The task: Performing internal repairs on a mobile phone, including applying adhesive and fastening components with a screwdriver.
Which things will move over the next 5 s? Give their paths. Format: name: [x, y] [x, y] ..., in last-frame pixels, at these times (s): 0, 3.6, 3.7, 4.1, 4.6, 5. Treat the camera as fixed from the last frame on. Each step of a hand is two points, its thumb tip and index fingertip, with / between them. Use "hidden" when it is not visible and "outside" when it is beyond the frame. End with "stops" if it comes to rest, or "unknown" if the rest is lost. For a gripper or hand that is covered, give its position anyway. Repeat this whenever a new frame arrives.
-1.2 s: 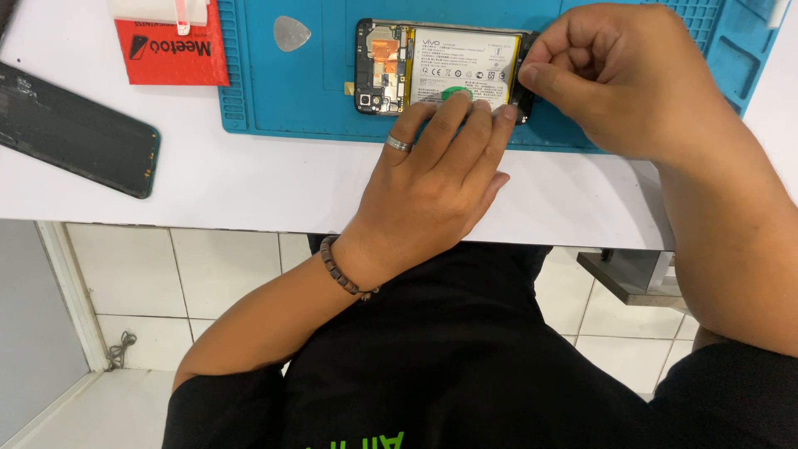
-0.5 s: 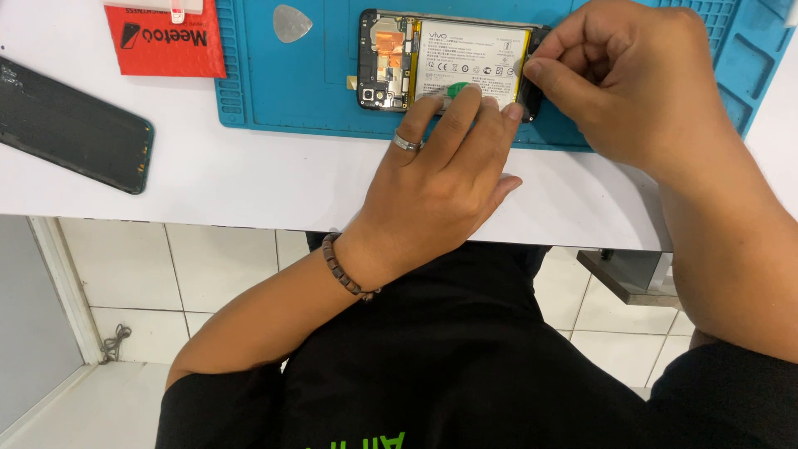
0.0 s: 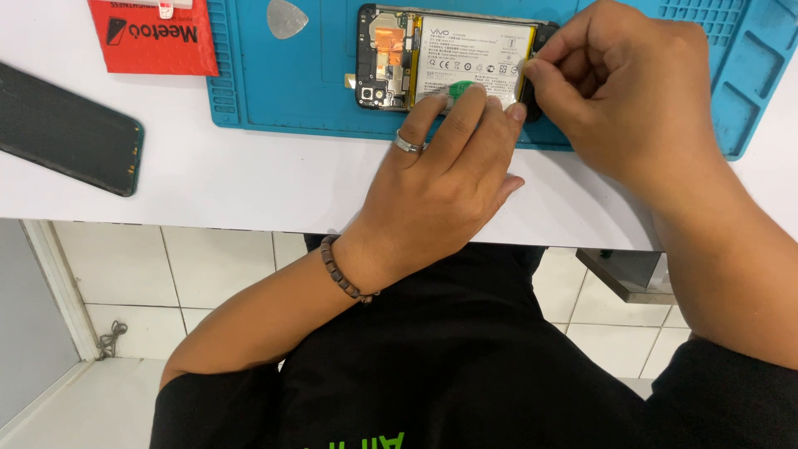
thin metal bracket strip: hidden hidden outside [470, 156] [446, 137] [486, 50]
left hand: [522, 169]/[516, 110] [334, 215]/[343, 180] [335, 210]/[342, 177] [406, 195]/[412, 205] [388, 183]/[394, 191] [355, 162]/[344, 140]

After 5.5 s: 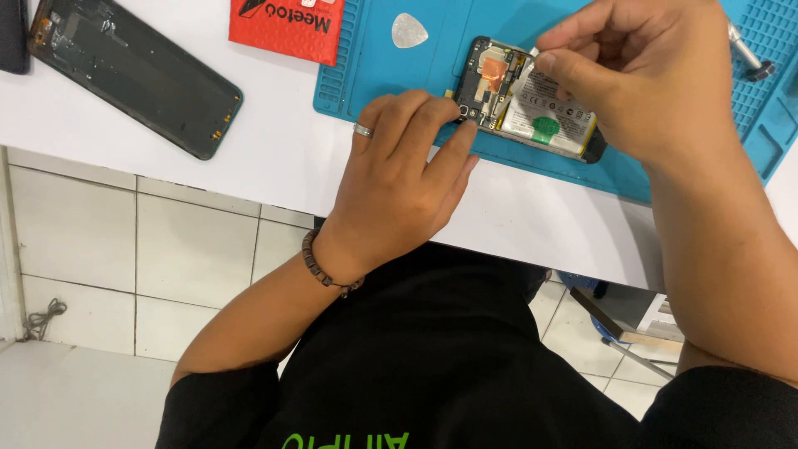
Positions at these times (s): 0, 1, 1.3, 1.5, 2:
thin metal bracket strip: [517, 80] [507, 88] stops
left hand: [473, 148]/[468, 129] [482, 143]/[488, 129] stops
right hand: [540, 50]/[546, 50] [529, 63]/[525, 60] [534, 62]/[526, 57] [536, 61]/[525, 57] [532, 57]/[520, 57]

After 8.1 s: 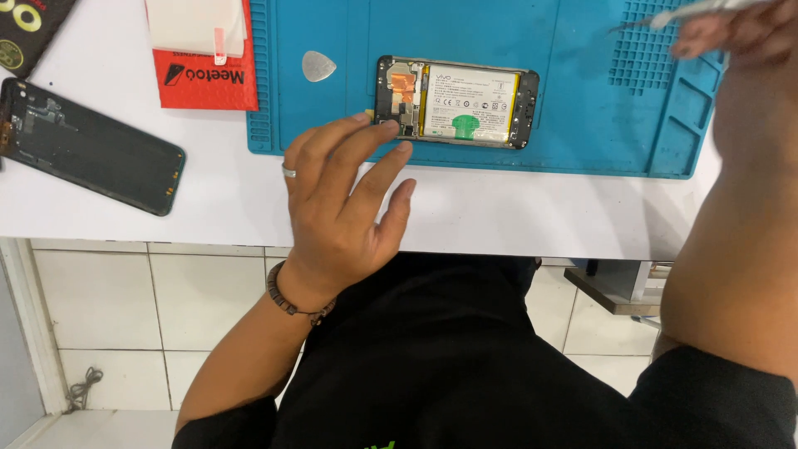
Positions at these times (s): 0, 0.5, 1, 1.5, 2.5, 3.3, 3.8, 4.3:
silver precision screwdriver: [704, 9] [612, 144] [586, 153] [603, 177] [590, 174] outside [468, 2] [465, 17]
left hand: [411, 178]/[411, 153] [465, 194]/[472, 176] [455, 194]/[467, 202] [453, 196]/[457, 194] [450, 173]/[453, 180] [410, 113]/[399, 97] [414, 108]/[388, 101] [414, 104]/[389, 103]
right hand: [776, 5]/[689, 14] [634, 112]/[674, 108] [594, 118]/[635, 118] [633, 157]/[674, 137] [558, 179]/[659, 153] outside [449, 19]/outside [443, 32]/outside

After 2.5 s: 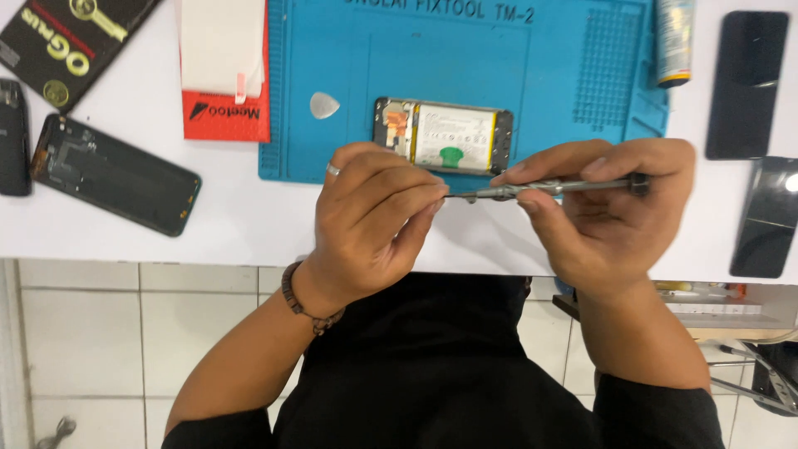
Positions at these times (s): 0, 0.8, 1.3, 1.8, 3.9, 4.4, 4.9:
silver precision screwdriver: [551, 188] [507, 43] [450, 59] [449, 70] [493, 40] [554, 35] [616, 29]
left hand: [438, 189]/[440, 196] [404, 145]/[395, 131] [408, 142]/[385, 136] [408, 139]/[386, 138] [402, 138]/[406, 126] [408, 131]/[406, 113] [420, 132]/[423, 98]
right hand: [526, 193]/[602, 170] [483, 46]/outside [436, 71]/[446, 11] [431, 81]/[444, 44] [472, 39]/[488, 31] unknown

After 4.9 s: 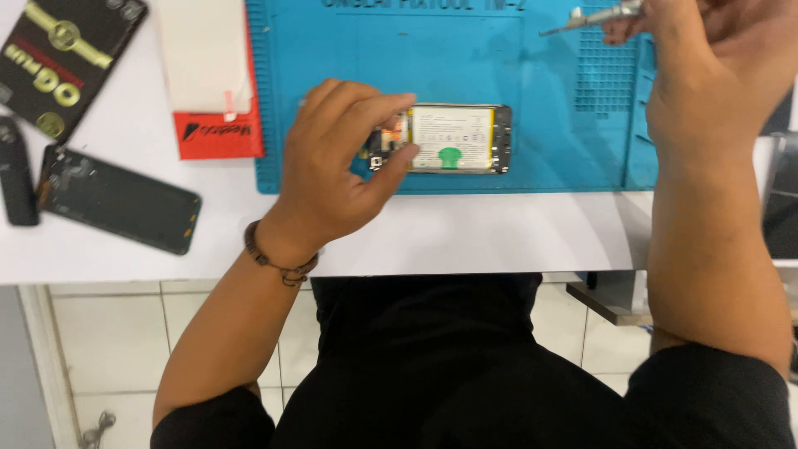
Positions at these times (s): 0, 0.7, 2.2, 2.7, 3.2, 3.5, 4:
silver precision screwdriver: [614, 14] [506, 109] [522, 109] [445, 114] [443, 118] [430, 122] [431, 120]
left hand: [410, 140]/[410, 105] [399, 143]/[393, 139] [401, 144]/[392, 101] [382, 161]/[378, 148] [394, 159]/[379, 148] [388, 155]/[377, 142] [399, 165]/[387, 140]
right hand: outside [507, 98]/[562, 81] [493, 97]/[546, 82] [430, 120]/[444, 88] [426, 128]/[441, 94] [423, 130]/[421, 104] [392, 135]/[432, 102]

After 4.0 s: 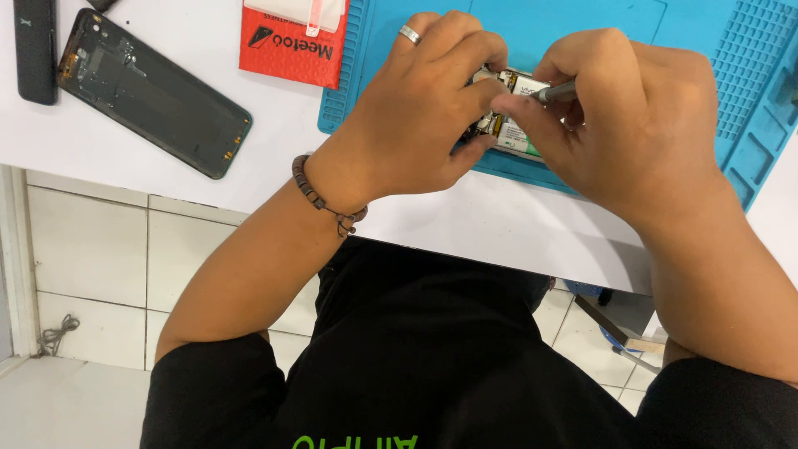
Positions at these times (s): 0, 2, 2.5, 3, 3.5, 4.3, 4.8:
silver precision screwdriver: [551, 94] hidden hidden hidden [608, 61] [657, 72] [663, 79]
left hand: [492, 135]/[495, 104] [480, 85]/[490, 55] [491, 85]/[497, 57] [506, 81]/[521, 50] [528, 98]/[530, 87] [522, 96]/[530, 94] [519, 86]/[523, 88]

